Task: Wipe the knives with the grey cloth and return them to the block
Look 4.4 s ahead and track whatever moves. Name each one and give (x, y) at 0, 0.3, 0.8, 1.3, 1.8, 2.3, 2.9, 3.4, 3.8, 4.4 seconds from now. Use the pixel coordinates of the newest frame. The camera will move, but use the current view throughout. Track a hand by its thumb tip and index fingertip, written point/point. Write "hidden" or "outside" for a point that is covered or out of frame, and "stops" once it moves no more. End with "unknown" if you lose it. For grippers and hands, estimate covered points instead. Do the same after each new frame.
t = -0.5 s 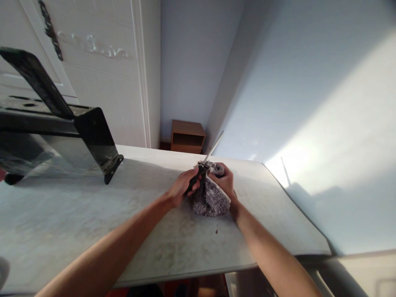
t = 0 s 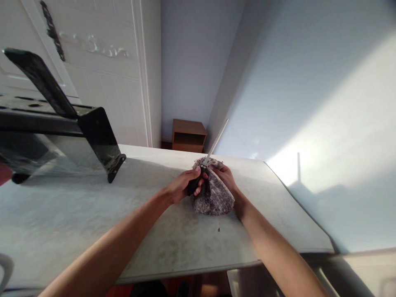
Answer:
black-handled sharpening steel: (207, 158) (202, 155) (203, 161) (205, 164) (198, 157) (211, 168) (217, 164) (200, 162) (198, 160) (214, 156)
fluffy grey cloth: (213, 191) (211, 192) (211, 195) (211, 196) (209, 186) (208, 186) (207, 186) (214, 176) (218, 171) (210, 177)
left hand: (201, 167)/(205, 177) (194, 165)/(199, 175) (195, 167)/(191, 181) (199, 166)/(197, 182) (199, 167)/(198, 174) (202, 174)/(202, 186) (203, 177)/(201, 175) (179, 162)/(184, 160) (179, 161)/(178, 159) (200, 171)/(194, 174)
right hand: (210, 167)/(207, 168) (208, 169)/(208, 167) (203, 173)/(203, 170) (204, 174)/(205, 169) (213, 165)/(213, 166) unknown

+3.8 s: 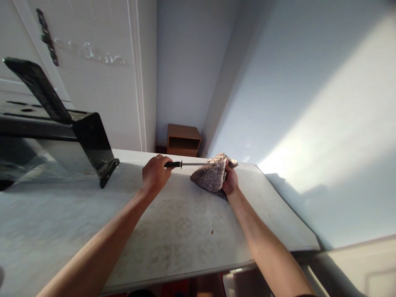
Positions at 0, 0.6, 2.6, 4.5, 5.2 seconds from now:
black-handled sharpening steel: (192, 164) (208, 160) (213, 161) (201, 161) (180, 154)
fluffy grey cloth: (212, 174) (204, 180) (208, 179) stops
left hand: (173, 165)/(172, 164) (194, 175)/(188, 178) (206, 191)/(208, 190) (185, 160)/(180, 158) (154, 142)/(155, 144)
right hand: (226, 159)/(219, 161) (219, 162)/(211, 163) (214, 163)/(206, 167) (219, 160)/(211, 161) (215, 163)/(212, 162)

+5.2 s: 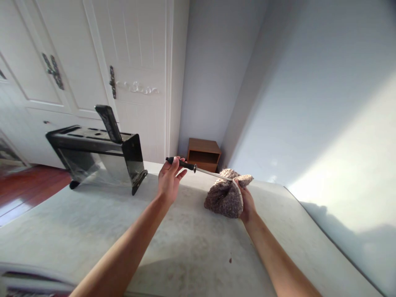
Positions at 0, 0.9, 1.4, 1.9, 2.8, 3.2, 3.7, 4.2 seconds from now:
black-handled sharpening steel: (200, 170) (85, 149) outside outside (42, 57) (51, 66) (53, 63) (55, 63)
fluffy grey cloth: (226, 196) (226, 196) (221, 202) (187, 208) (167, 204) stops
left hand: (179, 158)/(179, 160) (53, 2)/(80, 52) outside outside outside outside/(39, 4) outside/(45, 6) outside/(47, 8)
right hand: (235, 180)/(232, 179) (234, 183)/(231, 183) (226, 188)/(223, 188) (189, 192)/(191, 187) (173, 185)/(174, 184) stops

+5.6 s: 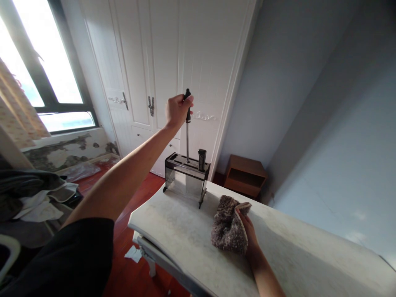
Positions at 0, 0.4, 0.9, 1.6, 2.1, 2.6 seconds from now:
black-handled sharpening steel: (187, 128) (189, 138) (188, 157) (189, 164) (188, 165) (188, 167)
left hand: (193, 95)/(192, 104) (195, 109)/(193, 116) (193, 133)/(190, 137) (194, 149)/(190, 149) (195, 150)/(189, 148) (191, 146)/(184, 141)

